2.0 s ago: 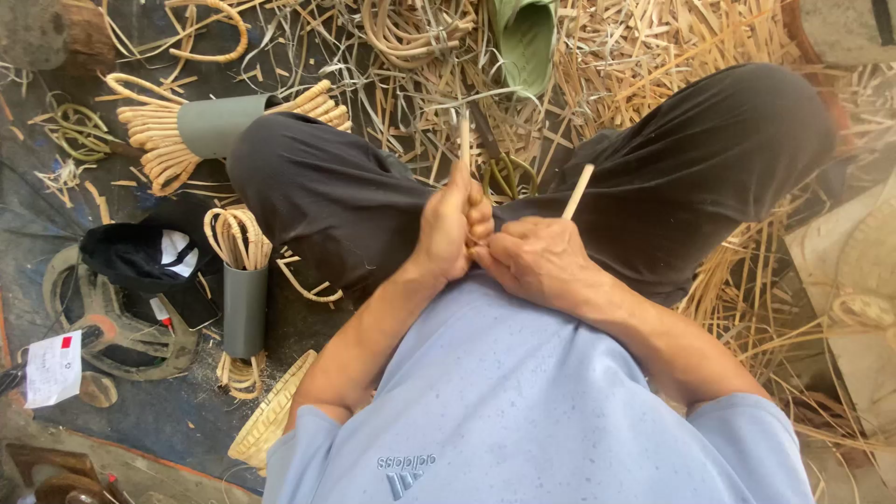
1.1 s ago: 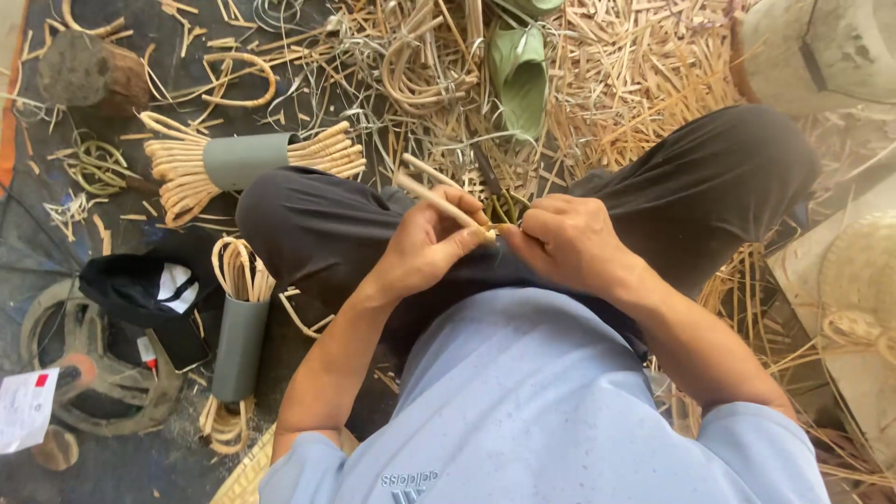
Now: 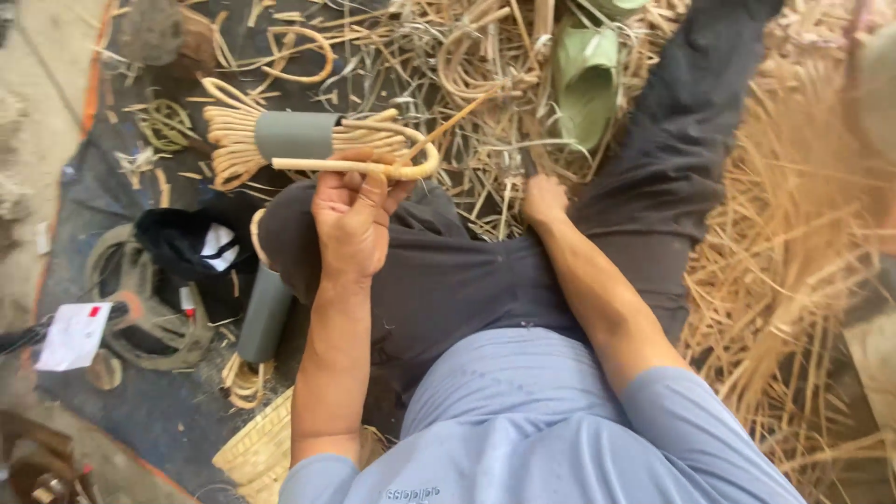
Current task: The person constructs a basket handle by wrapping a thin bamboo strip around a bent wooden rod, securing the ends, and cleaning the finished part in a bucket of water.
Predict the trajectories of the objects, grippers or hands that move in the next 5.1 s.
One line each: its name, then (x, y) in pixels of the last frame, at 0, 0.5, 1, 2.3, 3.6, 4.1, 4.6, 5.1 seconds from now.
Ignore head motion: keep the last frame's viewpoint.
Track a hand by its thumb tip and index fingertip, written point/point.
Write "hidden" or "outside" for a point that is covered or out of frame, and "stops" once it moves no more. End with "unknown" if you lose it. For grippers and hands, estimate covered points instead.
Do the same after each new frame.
U-shaped wrapped rod handle: (399, 169) (435, 144) (406, 169) (594, 257) (492, 381) (459, 390) (529, 206) (415, 249)
scissors with olive handles: (532, 171) (526, 177) (536, 229) hidden hidden hidden hidden hidden
gray pipe packed with bent handles: (297, 136) (297, 136) (297, 136) (297, 136) (297, 136) (297, 136) (274, 203) (109, 314)
left hand: (375, 172)/(368, 151) (385, 168)/(371, 140) (398, 191)/(376, 163) (577, 269)/(584, 251) (494, 443)/(441, 316) (433, 481)/(349, 297) (289, 213)/(307, 217) (315, 292)/(321, 233)
right hand: (529, 193)/(537, 182) (525, 196)/(552, 180) (520, 254)/(543, 211) (584, 300)/(648, 196) (511, 461)/(517, 307) (505, 455)/(501, 303) (517, 242)/(539, 166) (404, 230)/(391, 246)

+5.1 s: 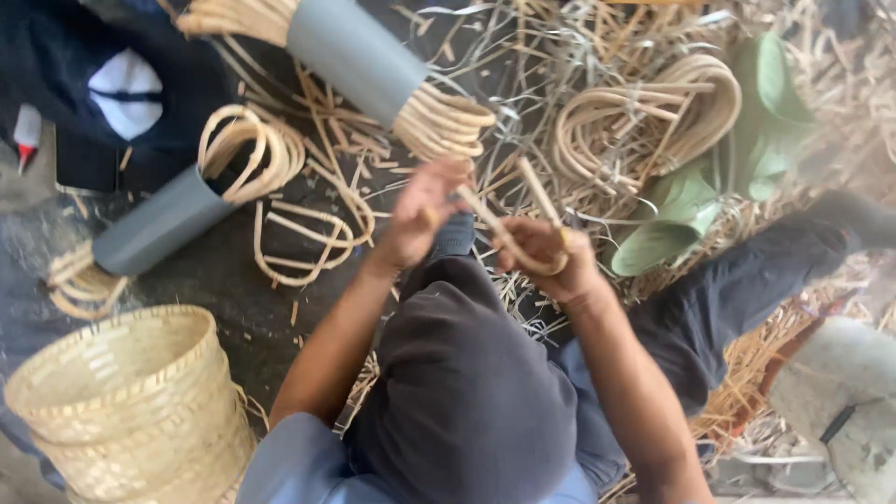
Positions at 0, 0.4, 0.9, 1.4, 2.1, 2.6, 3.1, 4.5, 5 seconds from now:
U-shaped wrapped rod handle: (535, 252) (523, 240) (498, 239) (475, 240) (472, 237) (479, 229) (490, 249) (491, 272) (468, 254)
left hand: (422, 208)/(450, 158) (423, 153)/(422, 157) (479, 185)/(435, 174) (454, 220)/(434, 176) (442, 205)/(425, 180) (436, 171)/(417, 154) (439, 177)/(422, 168) (426, 193)/(446, 182) (432, 201)/(425, 178)
right hand: (563, 237)/(494, 225) (530, 260)/(519, 232) (466, 255)/(521, 215) (504, 253)/(481, 234) (480, 260)/(473, 231) (489, 250)/(486, 221) (475, 259)/(518, 214) (501, 270)/(473, 244) (472, 275)/(478, 234)

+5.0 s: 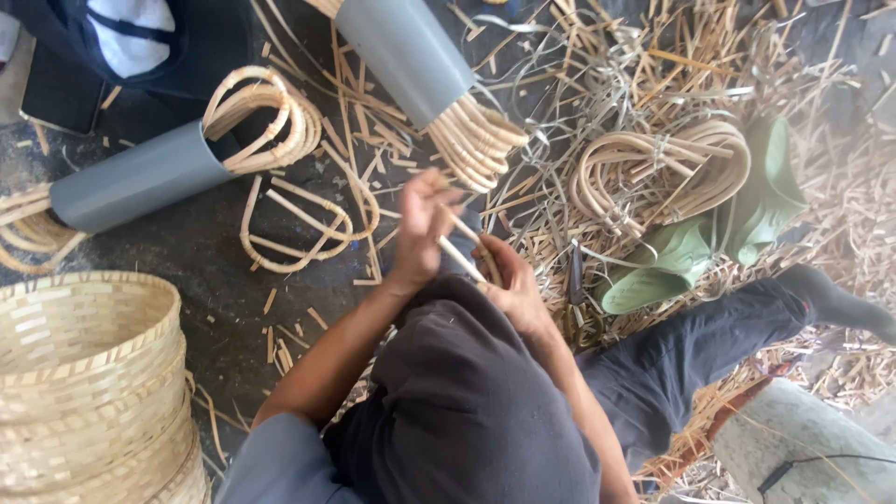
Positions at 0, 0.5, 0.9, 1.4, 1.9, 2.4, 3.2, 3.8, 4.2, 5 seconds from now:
U-shaped wrapped rod handle: (473, 259) (482, 226) (501, 204) (506, 191) (492, 185) (500, 215) (512, 212) (515, 197) hidden hidden
gray pipe packed with bent handles: (406, 56) (415, 57) (435, 57) (461, 63) (464, 66) (480, 73) (494, 89) (491, 88) (511, 93) (511, 93)
left hand: (443, 201)/(434, 172) (425, 77)/(407, 66) (446, 63)/(419, 51) (462, 59)/(438, 56) (471, 68)/(431, 58) (504, 72)/(433, 51) (510, 78)/(448, 54) (502, 86)/(449, 62) (456, 158)/(441, 143) (264, 301)/(289, 287)
right hand: (478, 284)/(482, 237) (491, 250)/(486, 225) (513, 205)/(490, 201) (521, 184)/(503, 178) (500, 183)/(492, 179) (553, 193)/(491, 198) (493, 231)/(586, 177) (491, 204)/(571, 158) (541, 323)/(579, 298) (564, 329)/(568, 327)

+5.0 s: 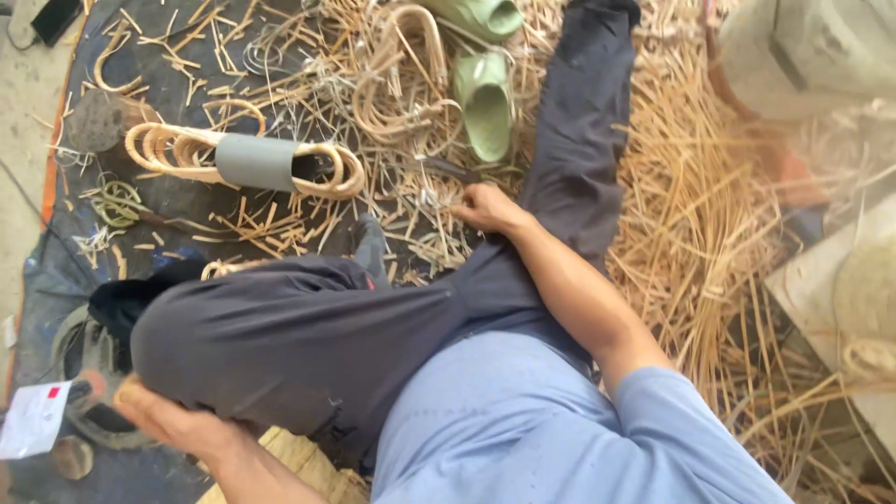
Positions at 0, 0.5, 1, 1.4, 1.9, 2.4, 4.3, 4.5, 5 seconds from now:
long thin bamboo strip: hidden hidden hidden (885, 123) outside outside (695, 388) (564, 315) (588, 312)
left hand: (132, 392)/(156, 373) (292, 248)/(214, 226) (342, 222)/(280, 190) (373, 204)/(297, 169) (328, 218)/(263, 186) (366, 200)/(336, 175) (506, 245)/(515, 253) (573, 256)/(576, 264) (611, 301)/(603, 308)
right hand: (452, 209)/(465, 204) (498, 167)/(503, 157) outside outside outside outside outside (592, 356)/(592, 348) (810, 211)/(787, 202)

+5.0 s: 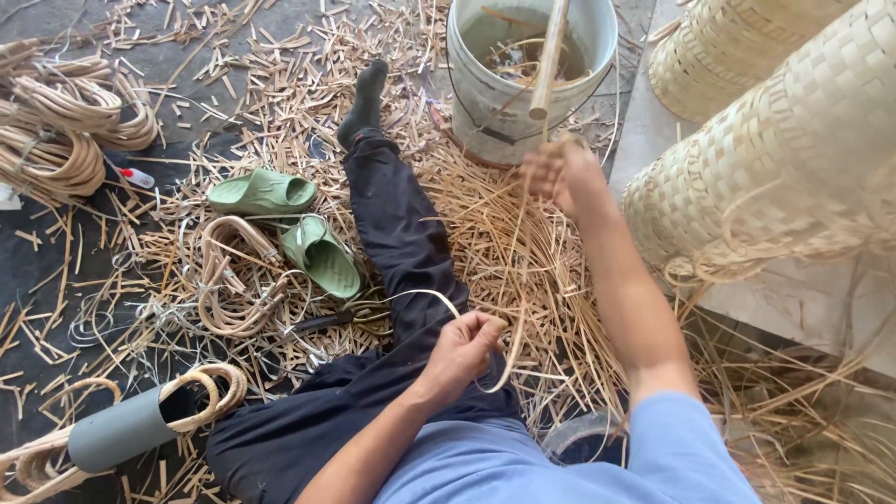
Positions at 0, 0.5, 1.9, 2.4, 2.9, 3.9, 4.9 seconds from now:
long thin bamboo strip: (519, 322) (495, 338) (495, 318) (505, 252) (520, 213) (506, 193) (663, 31)
thick wooden stick: (550, 56) (550, 56) (550, 56) (550, 56) (554, 13) (554, 162) (563, 32)
coiled bunch of bamboo strips: hidden hidden (507, 45) (507, 45) (507, 45) (517, 30) (510, 52)
left hand: (494, 323)/(499, 328) (347, 360)/(350, 362) (395, 323)/(387, 310) (496, 234)/(501, 231) (522, 215)/(530, 224) (522, 76)/(555, 47) (523, 83)/(521, 71)
right hand: (555, 148)/(540, 153) (576, 219)/(578, 231) (699, 74)/(676, 97) (504, 256)/(503, 264) (534, 45)/(565, 35) (549, 189)/(559, 179) (677, 48)/(668, 54)

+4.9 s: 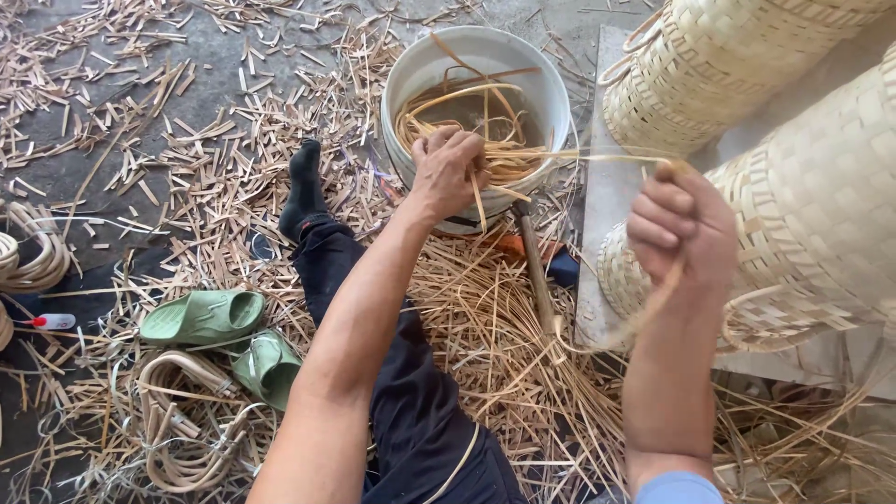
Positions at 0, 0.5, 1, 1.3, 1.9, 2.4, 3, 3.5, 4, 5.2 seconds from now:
long thin bamboo strip: (658, 162) (538, 274) (554, 281) (536, 246) (515, 237) (529, 258) (481, 225) (507, 252) (531, 373) outside
thick wooden stick: (536, 277) (536, 277) (536, 277) (536, 277) (536, 277) (536, 277) (536, 277) (536, 277) (536, 277) (541, 311)
left hand: (482, 175)/(479, 162) (508, 190)/(516, 165) (511, 200)/(504, 195) (501, 243)/(499, 242) (485, 226)/(496, 212) (481, 228)/(482, 218) (478, 235)/(477, 227) (483, 195)/(486, 176) (461, 327)/(456, 312) outside
right hand: (673, 169)/(662, 178) (536, 285)/(529, 288) (554, 263)/(549, 265) (540, 247)/(538, 242) (521, 237)/(514, 240) (542, 234)/(525, 231) (468, 224)/(469, 200) (516, 265)/(515, 259) (581, 343)/(549, 313) (553, 325)/(565, 319)

